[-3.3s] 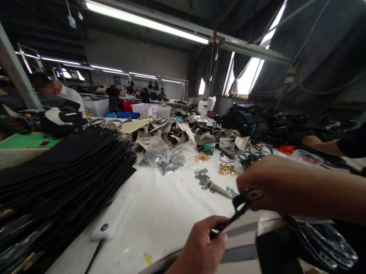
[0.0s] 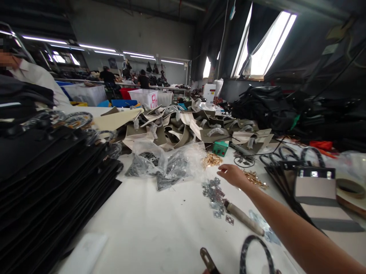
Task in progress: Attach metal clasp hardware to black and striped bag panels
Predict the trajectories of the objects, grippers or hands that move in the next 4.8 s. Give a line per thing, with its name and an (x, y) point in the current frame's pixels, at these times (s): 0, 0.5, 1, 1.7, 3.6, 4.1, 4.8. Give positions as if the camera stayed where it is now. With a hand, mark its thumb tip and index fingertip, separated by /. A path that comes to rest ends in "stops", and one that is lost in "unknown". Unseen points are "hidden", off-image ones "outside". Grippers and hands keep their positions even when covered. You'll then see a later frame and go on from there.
gold pronged strap loop: hidden (213, 161) (229, 180) outside hidden (224, 272) (208, 242)
right hand: (219, 172)/(219, 170) (211, 161)/(214, 162) (230, 176)/(229, 179) outside unknown

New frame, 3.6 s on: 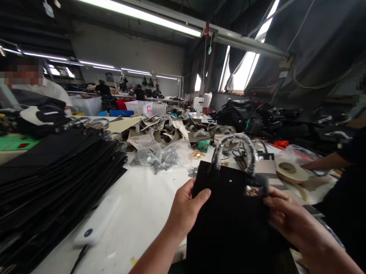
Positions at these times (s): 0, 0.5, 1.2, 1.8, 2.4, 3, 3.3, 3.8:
black and striped bag panel with handle: (229, 225) (193, 223) (189, 216) (190, 212) (186, 213) stops
gold pronged strap loop: hidden (192, 197) (187, 194) (183, 190) (177, 184) (178, 184) (177, 186) hidden
left hand: (211, 190)/(210, 184) (180, 191)/(174, 180) (175, 185)/(171, 188) (171, 186)/(173, 184) (171, 185)/(173, 182) (173, 186)/(176, 182) stops
right hand: (261, 197)/(260, 190) (189, 191)/(191, 193) (186, 195)/(187, 192) (183, 191)/(185, 191) (175, 186)/(178, 187) (177, 186)/(179, 183) (177, 187)/(177, 186) (177, 187)/(176, 187)

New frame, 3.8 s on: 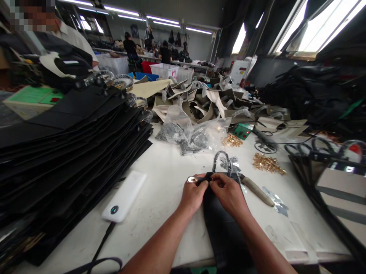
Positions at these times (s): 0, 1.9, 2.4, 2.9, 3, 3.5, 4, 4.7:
black and striped bag panel with handle: (226, 225) hidden (223, 195) (221, 199) (225, 200) (241, 206) (270, 234) (243, 213)
gold pronged strap loop: hidden hidden (204, 172) (203, 165) (204, 165) (214, 167) (230, 199) (212, 192)
gold pronged strap loop: hidden hidden (246, 145) (251, 169) (249, 168) (238, 159) (303, 158) (250, 160)
right hand: (212, 183)/(210, 181) (236, 144)/(238, 145) (245, 143)/(245, 145) (245, 173)/(246, 173) (246, 170)/(246, 172) (240, 164)/(238, 164) (300, 161)/(295, 170) (250, 164)/(247, 168)

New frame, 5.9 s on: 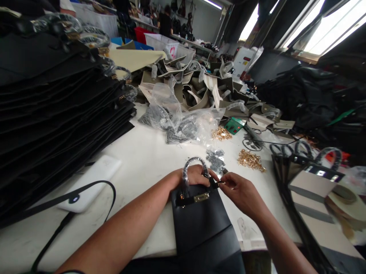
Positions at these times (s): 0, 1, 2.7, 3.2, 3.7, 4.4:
black and striped bag panel with handle: (205, 231) (205, 230) hidden (216, 200) (207, 189) (207, 238)
gold pronged strap loop: (220, 183) (217, 187) hidden hidden hidden (214, 191)
right hand: (222, 184)/(222, 183) (221, 190)/(215, 191) unknown

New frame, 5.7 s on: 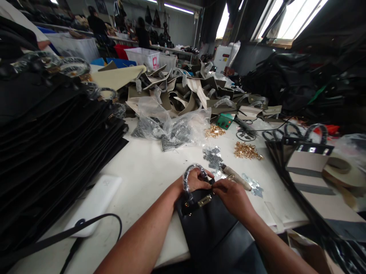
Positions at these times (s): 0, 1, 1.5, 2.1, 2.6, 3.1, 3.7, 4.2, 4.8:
black and striped bag panel with handle: (216, 236) (281, 252) outside (247, 267) (188, 205) (195, 192) (202, 197) (196, 212) (196, 212)
gold pronged strap loop: (186, 204) (236, 202) hidden hidden hidden hidden hidden hidden hidden
gold pronged strap loop: (212, 190) (292, 217) hidden hidden hidden hidden hidden hidden hidden
gold twist-lock clasp: hidden hidden hidden hidden hidden hidden (242, 154) (202, 179) (201, 184)
left hand: (213, 189)/(213, 178) (224, 260)/(216, 236) (208, 244)/(208, 206) (211, 200)/(220, 188) (164, 171)/(161, 160) (171, 156)/(176, 152) (178, 157)/(181, 158) (204, 180)/(205, 172) (203, 186)/(203, 180)
right hand: (215, 188)/(212, 189) outside/(304, 260) outside/(281, 260) (310, 213)/(265, 183) (228, 182)/(222, 183) (238, 155)/(238, 152) (241, 158)/(241, 153) (202, 182)/(205, 180) (204, 186)/(201, 186)

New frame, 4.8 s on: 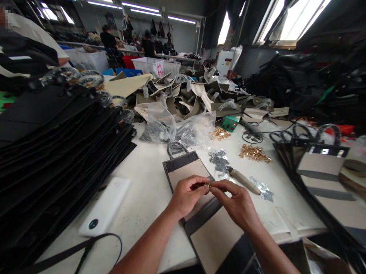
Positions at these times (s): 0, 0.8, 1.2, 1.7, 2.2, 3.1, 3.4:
left hand: (211, 188)/(211, 182) (213, 189)/(211, 184) (215, 194)/(211, 185) (216, 195)/(212, 188) (213, 191)/(210, 185) (213, 191)/(214, 192) (209, 186)/(210, 185)
right hand: (212, 188)/(209, 188) (217, 188)/(213, 184) (215, 191)/(213, 190) (216, 194)/(213, 196) (215, 194)/(215, 186) (214, 191)/(212, 187) (214, 192)/(212, 186)

